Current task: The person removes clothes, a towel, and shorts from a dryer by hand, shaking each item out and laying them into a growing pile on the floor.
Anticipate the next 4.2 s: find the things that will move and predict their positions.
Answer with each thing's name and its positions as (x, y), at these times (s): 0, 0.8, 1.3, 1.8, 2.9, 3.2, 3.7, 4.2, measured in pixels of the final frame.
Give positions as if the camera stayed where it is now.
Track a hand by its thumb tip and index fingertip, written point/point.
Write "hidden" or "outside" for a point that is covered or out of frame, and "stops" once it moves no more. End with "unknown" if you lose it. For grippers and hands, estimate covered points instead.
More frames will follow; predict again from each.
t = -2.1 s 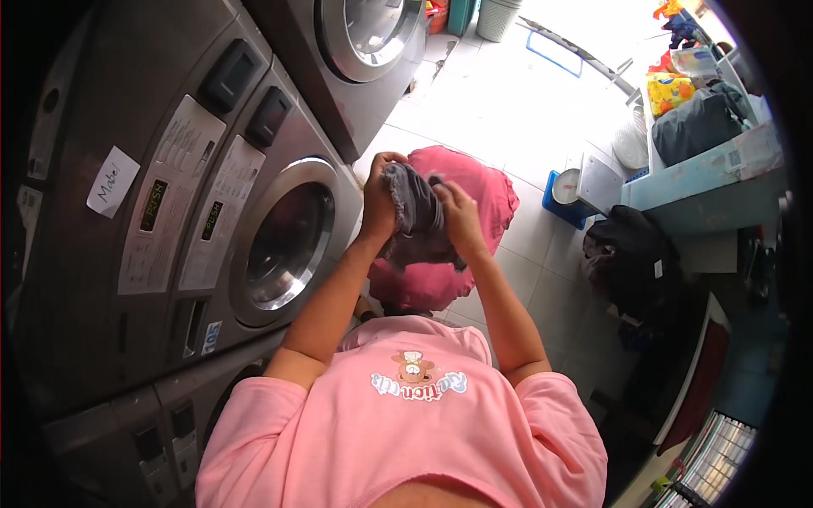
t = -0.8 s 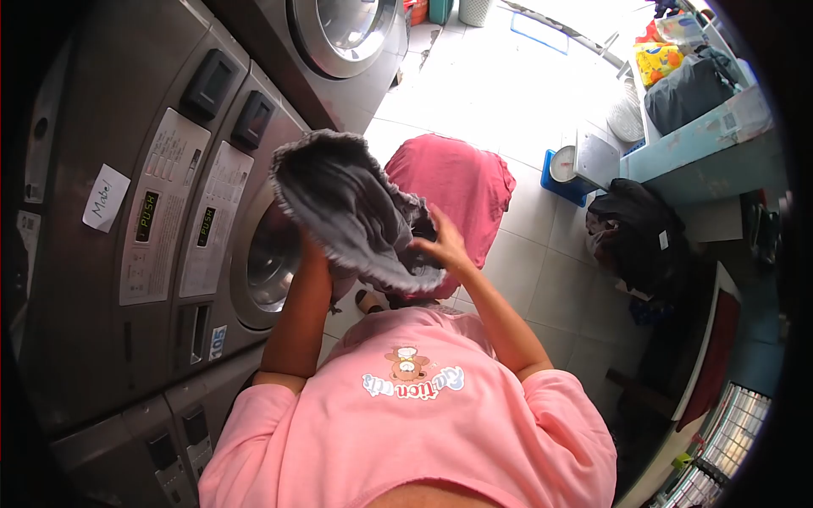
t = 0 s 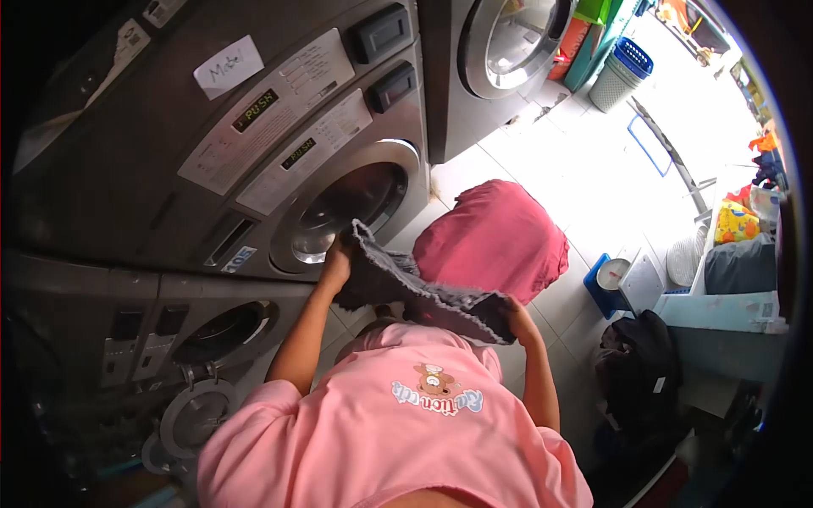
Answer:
grey frayed denim shorts: (419, 295) (412, 255) (235, 328) (310, 327) stops
yellow patterned shirt: hidden hidden hidden hidden hidden hidden (617, 158) (575, 213)
left hand: (351, 242)/(353, 232) (405, 199)/(402, 183) (76, 336)/(64, 307) (98, 304)/(108, 270) (130, 188)/(94, 143) unknown
right hand: (498, 306)/(495, 298) (508, 334)/(502, 306) outside unknown

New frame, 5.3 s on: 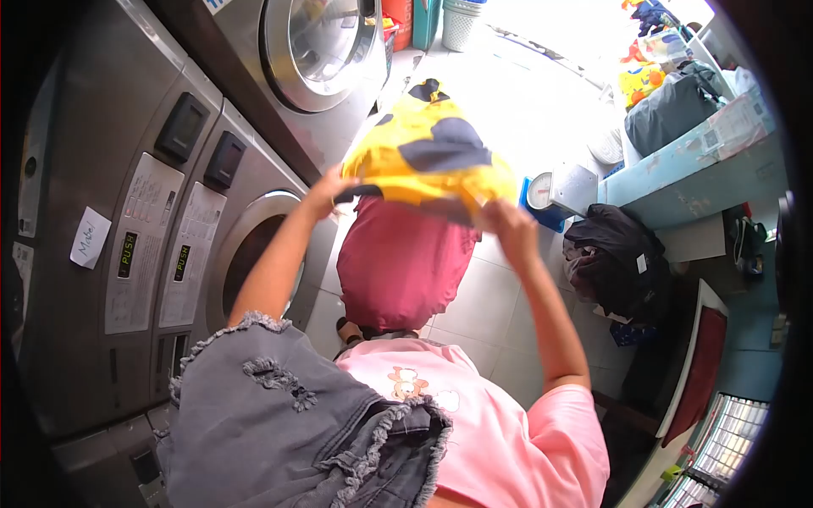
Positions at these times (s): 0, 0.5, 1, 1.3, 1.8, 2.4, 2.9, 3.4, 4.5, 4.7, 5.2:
yellow patterned shirt: (426, 155) (388, 245) stops
blue football jersey: hidden hidden hidden hidden hidden (354, 194) (428, 98) (405, 218) (401, 249) stops
black sock: hidden hidden hidden hidden (45, 187) (45, 187) (45, 187) (45, 187) hidden (151, 5) (391, 245)
left hand: (364, 178)/(367, 166) (318, 302)/(315, 293) (245, 310)/(244, 297) (243, 328)/(245, 317) (173, 279)/(133, 240) (261, 198)/(276, 186) (260, 62)/(272, 56) (281, 231)/(278, 226) (177, 284)/(180, 265) (149, 277)/(159, 228) (231, 248)/(229, 227)
right hand: (492, 214)/(493, 204) (416, 311)/(416, 305) unknown

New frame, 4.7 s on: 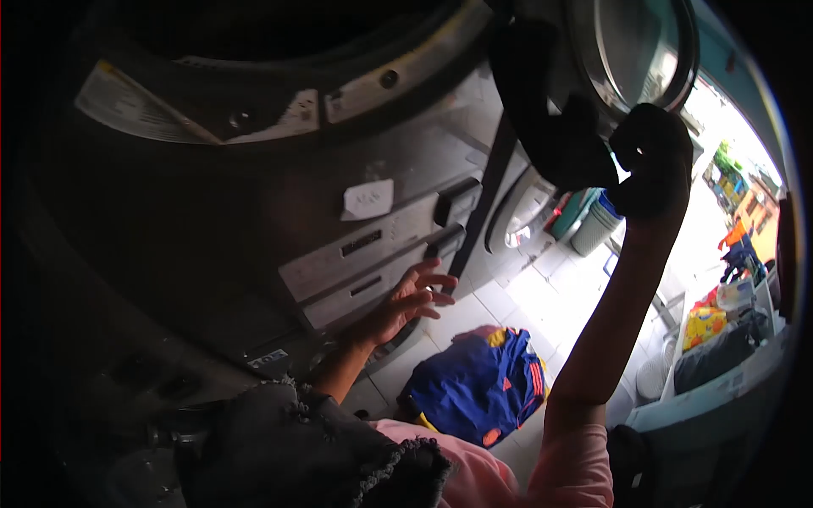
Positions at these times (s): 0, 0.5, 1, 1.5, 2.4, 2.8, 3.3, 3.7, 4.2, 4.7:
black sock: (559, 133) (487, 383) stops
black shorts: hidden hidden hidden hidden outside outside (622, 222) (592, 269) (557, 313) (548, 304)
left hand: (428, 293)/(441, 264) (467, 320)/(476, 307) (224, 294)/(220, 282) (184, 261)/(186, 257) (218, 276)/(218, 272) (467, 101)/outside (602, 201)/(634, 160) unknown
right hand: (628, 138)/(636, 112) (567, 330)/(564, 317) (519, 69)/(501, 54) outside unknown

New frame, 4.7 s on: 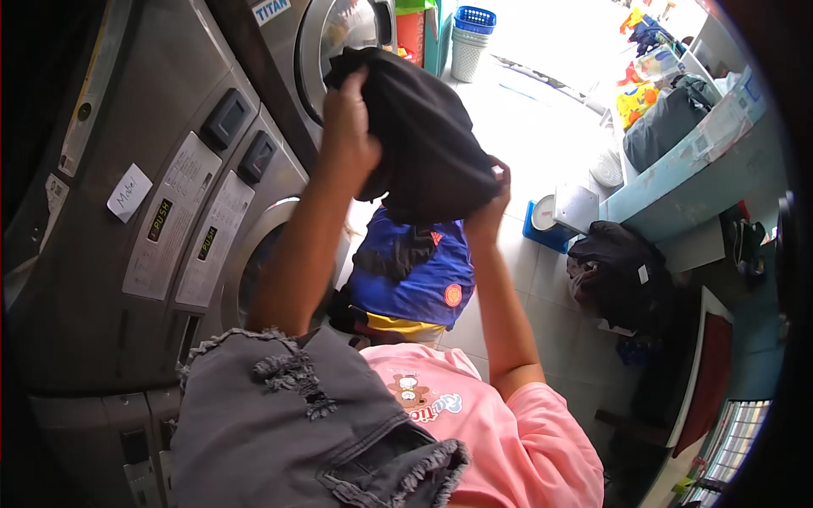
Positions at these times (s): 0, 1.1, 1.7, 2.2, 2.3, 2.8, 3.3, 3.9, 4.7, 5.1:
black shorts: (419, 140) (480, 247) (430, 246) (438, 210) (417, 238) stops
black T-shirt: (338, 309) (338, 309) (338, 309) (338, 309) (338, 309) (338, 309) (355, 298) (304, 328) (352, 180) (401, 223)
left hand: (356, 68)/(373, 68) (493, 207)/(511, 189) (354, 217)/(360, 210) (378, 262)/(384, 247) (363, 298)/(369, 283) (329, 419)/(305, 403) (332, 428)/(300, 409) (312, 359)/(291, 333) (232, 221)/(230, 209) (364, 221)/(367, 159)
right hand: (483, 172)/(485, 157) (504, 208)/(502, 169) (498, 228)/(507, 219) (462, 258)/(462, 242) (434, 284)/(432, 273) (353, 350)/(352, 344) (370, 314)/(370, 322) (311, 317)/(311, 312) (476, 140)/(464, 121) (353, 186)/(339, 164)

